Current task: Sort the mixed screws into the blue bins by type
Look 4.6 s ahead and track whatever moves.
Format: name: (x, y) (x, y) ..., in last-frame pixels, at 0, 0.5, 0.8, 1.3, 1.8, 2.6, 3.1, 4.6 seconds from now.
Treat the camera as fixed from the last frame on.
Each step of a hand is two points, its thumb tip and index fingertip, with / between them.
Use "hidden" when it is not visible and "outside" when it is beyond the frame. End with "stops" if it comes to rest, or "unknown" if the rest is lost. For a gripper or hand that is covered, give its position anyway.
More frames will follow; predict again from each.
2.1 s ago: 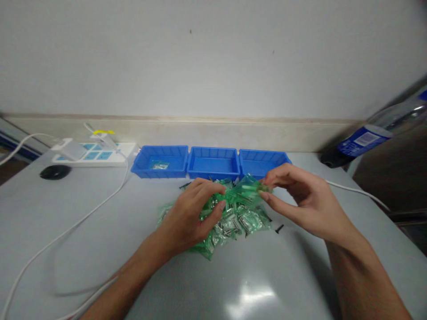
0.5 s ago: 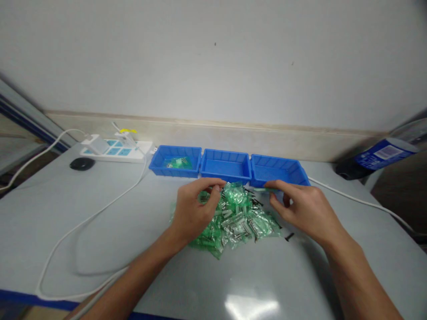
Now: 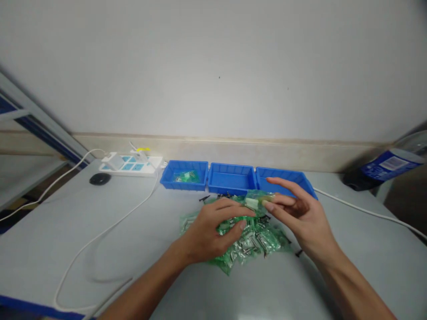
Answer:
green screw packet: (258, 203) (193, 170) (190, 177) (190, 177) (190, 177) hidden hidden hidden
green screw packet: (243, 208) (243, 208) (243, 208) (253, 207) (249, 210) (198, 177) (198, 177) hidden
green screw packet: hidden hidden hidden hidden hidden (264, 210) (262, 205) (194, 175)
green screw packet: (270, 239) (270, 239) (270, 239) (270, 239) (270, 239) (270, 239) (270, 239) (278, 231)
left hand: (246, 223)/(259, 217) (202, 180)/(203, 167) (212, 183)/(210, 173) (228, 199)/(232, 188) (242, 223)/(254, 224) (219, 196)/(226, 195) (236, 209)/(250, 209) (229, 198)/(233, 192)
right hand: (266, 201)/(266, 180) (257, 206)/(260, 197) (248, 216)/(254, 196) (258, 202)/(260, 193) (257, 207)/(258, 199) (264, 212)/(279, 210) (268, 205)/(287, 208) (266, 221)/(274, 208)

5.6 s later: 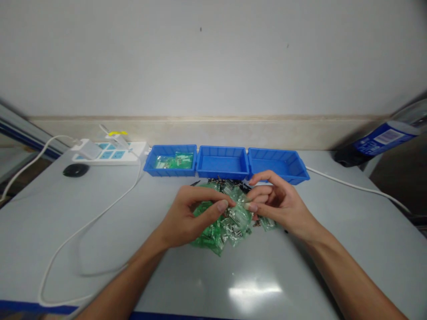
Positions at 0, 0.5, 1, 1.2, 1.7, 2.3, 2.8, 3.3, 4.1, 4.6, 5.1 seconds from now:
green screw packet: (240, 213) (179, 153) (175, 162) (175, 162) (175, 162) hidden hidden hidden hidden hidden hidden
green screw packet: (268, 222) (268, 222) (268, 210) (272, 199) (242, 193) (175, 159) (175, 161) (175, 161) hidden hidden hidden
blue plastic bin: (277, 164) (277, 164) (277, 164) (277, 164) (277, 164) (277, 164) (277, 164) (277, 164) (277, 164) (272, 155) (271, 154)
left hand: (226, 203)/(235, 209) (174, 158)/(175, 148) (218, 192)/(226, 188) (226, 200)/(236, 197) (234, 200)/(229, 184) (187, 167)/(193, 161) (238, 227)/(241, 209) (239, 232)/(234, 204) (218, 194)/(218, 179) (226, 192)/(223, 169) (223, 188)/(222, 168)
right hand: (247, 207)/(251, 185) (257, 179)/(258, 177) (268, 218)/(266, 200) (266, 208)/(273, 198) (247, 201)/(251, 182) (259, 181)/(261, 179) (275, 218)/(268, 208) (247, 227)/(245, 196) (247, 198)/(245, 182) (252, 168)/(254, 160) (253, 169)/(252, 161)

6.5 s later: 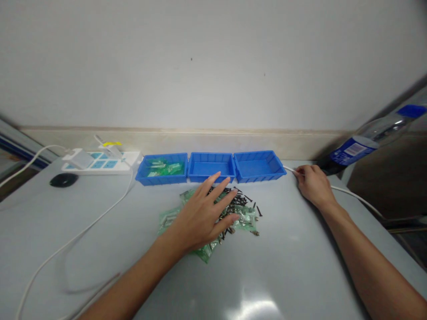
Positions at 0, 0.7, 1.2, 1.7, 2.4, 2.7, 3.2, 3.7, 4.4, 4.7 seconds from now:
white cable: (336, 188) (333, 182) (334, 177) (334, 180) (335, 187) stops
left hand: (237, 217)/(237, 193) (260, 198)/(248, 182) (259, 198)/(247, 183) (258, 199)/(248, 182) (254, 198)/(248, 185) (204, 184)/(204, 177) (194, 190)/(197, 176) (191, 190)/(194, 178) (197, 191)/(199, 177) (192, 201)/(195, 191)
right hand: (295, 172)/(295, 171) (294, 166)/(291, 163) (292, 163)/(289, 159) (289, 167)/(287, 165) (294, 165)/(288, 157) (269, 162)/(265, 157) (255, 160)/(252, 157) (221, 168)/(219, 160) (244, 156)/(240, 155) (220, 183)/(214, 180)

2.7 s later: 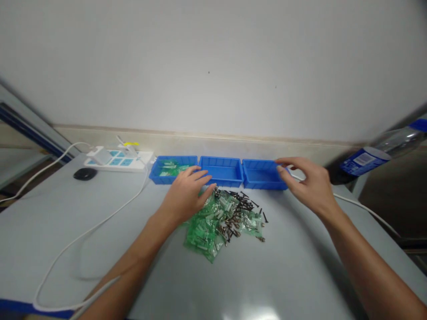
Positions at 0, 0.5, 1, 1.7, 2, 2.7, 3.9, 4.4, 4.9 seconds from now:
left hand: (214, 186)/(213, 180) (204, 191)/(207, 178) (200, 191)/(204, 180) (207, 192)/(208, 179) (201, 201)/(204, 192) (205, 200)/(207, 189) (205, 187)/(206, 178) (201, 208)/(205, 190) (204, 204)/(201, 182)
right hand: (278, 168)/(274, 164) (264, 166)/(261, 163) (230, 172)/(228, 164) (253, 161)/(249, 160) (229, 186)/(223, 182) (218, 199)/(215, 193) (235, 185)/(241, 173) (214, 205)/(215, 194) (212, 203)/(217, 191)

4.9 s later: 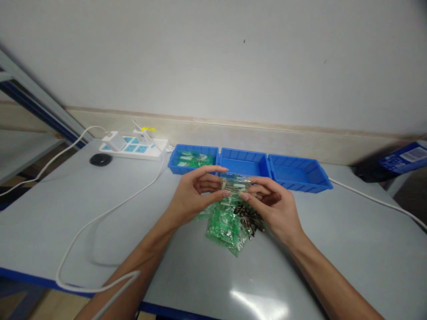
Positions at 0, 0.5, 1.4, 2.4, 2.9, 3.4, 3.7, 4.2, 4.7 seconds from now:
green screw packet: (234, 187) (199, 161) (206, 161) hidden hidden hidden hidden hidden hidden
green screw packet: hidden (246, 195) (256, 196) (201, 159) (200, 159) hidden hidden hidden hidden
green screw packet: hidden (226, 193) hidden (227, 194) (235, 191) (209, 158) (203, 159) stops
green screw packet: (278, 220) (278, 220) (278, 220) (278, 220) (278, 220) (278, 220) (278, 220) (278, 220) (282, 211)
left hand: (233, 195)/(228, 172) (206, 169)/(208, 166) (243, 200)/(246, 179) (209, 174)/(215, 170) (231, 196)/(232, 175) (204, 162)/(208, 158) (198, 169)/(205, 167) (233, 194)/(242, 193) (236, 196)/(245, 194)
right hand: (241, 195)/(245, 182) (251, 197)/(257, 185) (261, 187)/(264, 178) (229, 200)/(226, 183) (246, 190)/(248, 180) (262, 180)/(265, 170) (271, 178)/(270, 171) (257, 205)/(255, 193) (269, 212)/(266, 200)

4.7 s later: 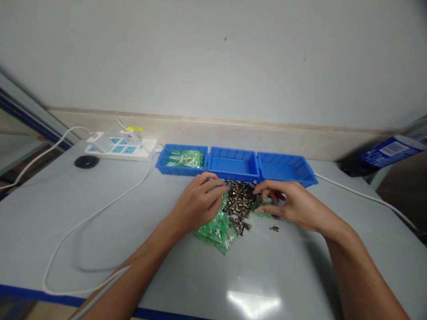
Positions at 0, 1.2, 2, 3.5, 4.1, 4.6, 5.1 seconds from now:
green screw packet: (268, 208) (181, 157) (181, 158) hidden hidden hidden hidden
green screw packet: hidden (213, 197) (215, 177) (183, 158) hidden hidden hidden
green screw packet: (213, 228) (213, 228) (213, 228) (226, 188) (192, 158) (182, 158) (182, 158)
green screw packet: hidden hidden hidden (210, 224) (210, 224) (209, 217) (220, 187)
left hand: (222, 194)/(232, 192) (182, 171)/(192, 168) (206, 179)/(207, 166) (217, 192)/(218, 179) (189, 165)/(194, 165) (193, 175)/(199, 173) (218, 190)/(217, 179)
right hand: (255, 209)/(253, 197) (220, 198)/(219, 185) (229, 188)/(237, 166) (226, 197)/(229, 176) (232, 188)/(234, 174) (210, 231)/(206, 208) (228, 192)/(229, 175)

